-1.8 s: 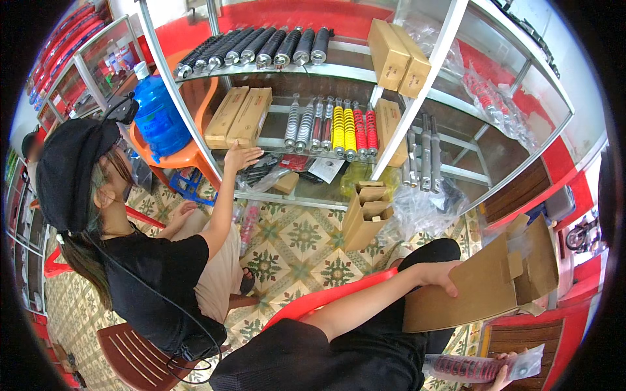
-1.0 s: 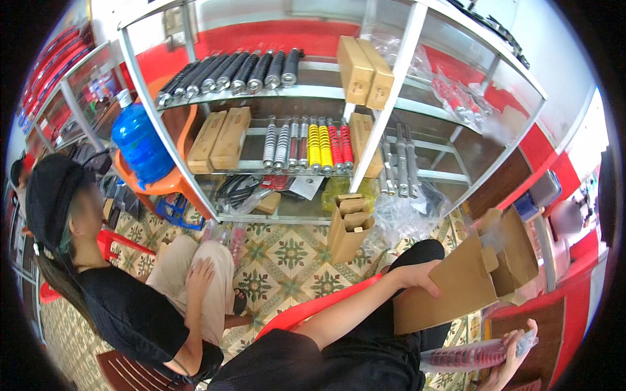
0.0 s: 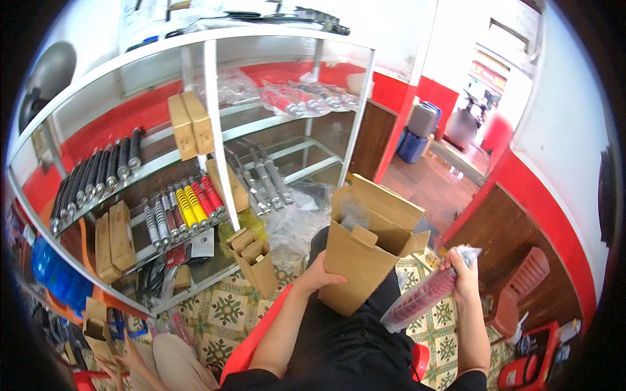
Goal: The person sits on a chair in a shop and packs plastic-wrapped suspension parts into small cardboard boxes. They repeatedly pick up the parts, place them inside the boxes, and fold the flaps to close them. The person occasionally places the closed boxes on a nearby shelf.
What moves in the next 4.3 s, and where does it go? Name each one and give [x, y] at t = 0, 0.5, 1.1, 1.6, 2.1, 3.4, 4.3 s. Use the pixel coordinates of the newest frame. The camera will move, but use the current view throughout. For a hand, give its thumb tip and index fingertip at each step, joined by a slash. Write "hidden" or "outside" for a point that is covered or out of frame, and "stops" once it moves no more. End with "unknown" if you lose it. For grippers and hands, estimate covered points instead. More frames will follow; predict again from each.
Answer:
long brown cardboard box: [366, 252] [367, 246] [373, 261] [375, 264] [377, 270] [350, 265] [340, 263]
plastic-wrapped red shock absorber: [427, 292] [474, 293] [521, 167] [467, 178] [458, 204] [401, 251] hidden
left hand: [348, 281]/[350, 248] [357, 274]/[352, 239] [365, 284]/[365, 253] [364, 285]/[362, 256] [364, 288]/[362, 259] [343, 295]/[337, 260] [319, 236]/[323, 230]
right hand: [453, 253]/[453, 257] [572, 207]/[570, 228] unknown

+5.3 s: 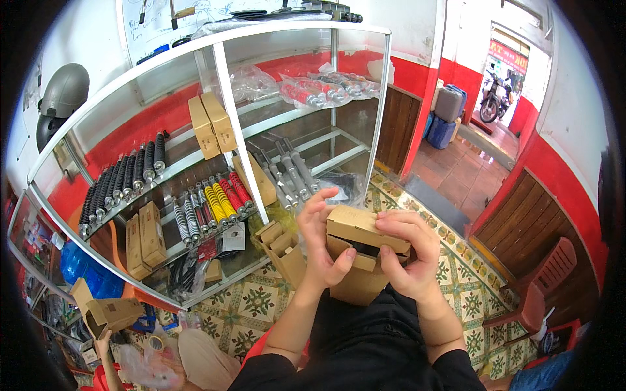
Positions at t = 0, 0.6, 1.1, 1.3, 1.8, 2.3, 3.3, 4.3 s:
long brown cardboard box: [360, 259] [365, 257] [364, 253] [360, 261] [338, 271] [343, 269] [341, 272] [346, 261]
left hand: [357, 250]/[321, 200] [348, 235]/[355, 223] [360, 245]/[360, 225] [375, 244]/[364, 217] [353, 236]/[342, 217] [361, 250]/[348, 220] [351, 237]/[342, 209] [341, 272]/[343, 225]
right hand: [385, 248]/[383, 230] [379, 257]/[386, 247] [381, 254]/[392, 243] [383, 241]/[394, 234] [375, 238]/[376, 232] [378, 244]/[380, 237] [377, 229]/[374, 224] [377, 234]/[371, 223]

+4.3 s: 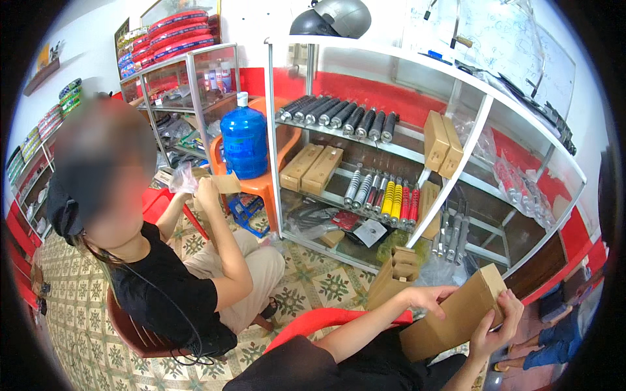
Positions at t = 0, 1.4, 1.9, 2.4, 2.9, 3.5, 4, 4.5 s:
long brown cardboard box: [455, 315] [430, 287] [432, 278] [424, 269] [401, 248] [415, 225] [424, 187] [422, 173]
left hand: [441, 320]/[467, 294] [421, 288]/[435, 287] [425, 268]/[438, 271] [413, 258]/[426, 260] [376, 224]/[399, 222] [399, 195]/[421, 201] [410, 163]/[425, 171] [407, 182]/[417, 186]
right hand: [495, 310]/[499, 300] [451, 247]/[455, 230] [433, 306]/[454, 283] [432, 326]/[448, 298] [450, 303]/[405, 292] [426, 259]/[397, 252] [432, 207]/[404, 198] [433, 191]/[414, 182]

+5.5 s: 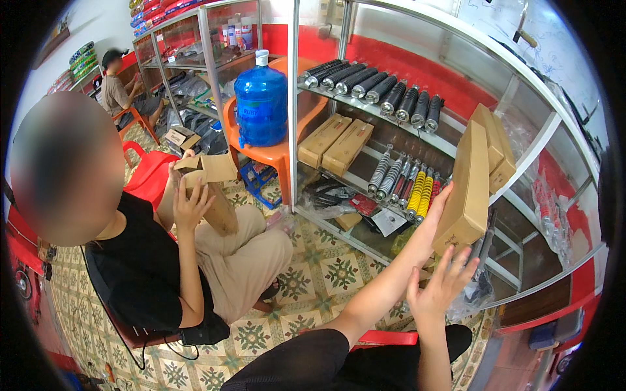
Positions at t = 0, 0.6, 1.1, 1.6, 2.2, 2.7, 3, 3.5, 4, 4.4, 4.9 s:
long brown cardboard box: [466, 188] [468, 177] [470, 165] [472, 154] [479, 152] [478, 141] [478, 132] [476, 128] [474, 137] stops
left hand: [452, 182]/[470, 187] [447, 175]/[465, 182] [451, 183]/[470, 186] [455, 188]/[474, 189] [451, 183]/[470, 181] [448, 196]/[468, 193] [456, 211]/[471, 211] [457, 209]/[470, 207] [459, 225]/[465, 226] [456, 234]/[460, 234] [451, 252]/[453, 253]
right hand: [426, 268]/[455, 247] [438, 237]/[437, 217] [451, 227]/[456, 201] [459, 226]/[468, 193] [449, 210]/[452, 183] [455, 193]/[458, 168] [460, 172]/[463, 154] [463, 171]/[465, 155] [477, 208]/[498, 188] [481, 211]/[491, 194] [405, 307]/[412, 292]

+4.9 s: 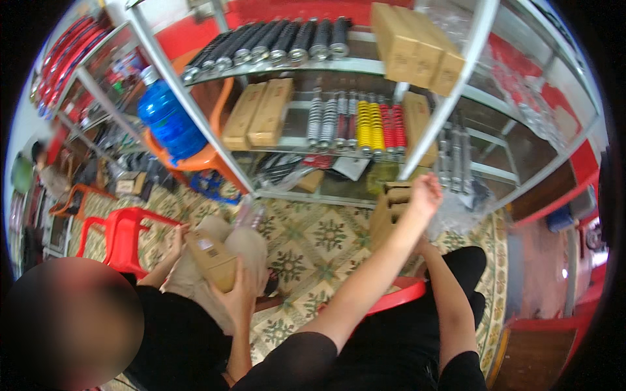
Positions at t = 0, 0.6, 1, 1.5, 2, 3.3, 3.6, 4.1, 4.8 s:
long brown cardboard box with handwriting: [389, 230] [389, 230] [389, 230] [389, 243] [420, 267] [481, 251] [501, 247] [487, 227] [488, 231]
left hand: [427, 174]/[430, 174] [440, 170]/[443, 167] [444, 168]/[447, 165] [456, 157]/[463, 154] [442, 152]/[449, 148] [446, 253]/[451, 226] [450, 253]/[454, 230] [448, 246]/[439, 217] [466, 242]/[461, 220]
right hand: [404, 246]/[405, 227] [400, 235]/[401, 216] [400, 241]/[402, 223] [398, 255]/[400, 240] [426, 265]/[428, 254] [474, 259]/[472, 240] [481, 264]/[488, 244] [440, 291]/[440, 283] [412, 275]/[409, 280]

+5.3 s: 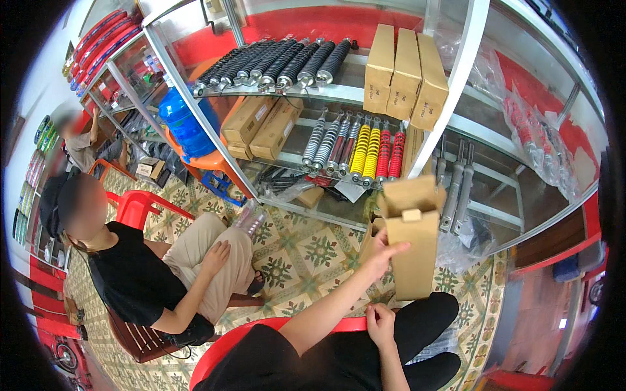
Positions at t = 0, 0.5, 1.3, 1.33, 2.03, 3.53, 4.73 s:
long brown cardboard box with handwriting: [413, 238] [368, 187] [343, 228] [344, 228] [346, 231] [417, 267] [430, 281]
left hand: [407, 245]/[403, 230] [347, 223]/[366, 218] [367, 226]/[379, 227] [367, 226]/[379, 227] [370, 228]/[381, 229] [396, 238]/[409, 237] [418, 249]/[436, 254]

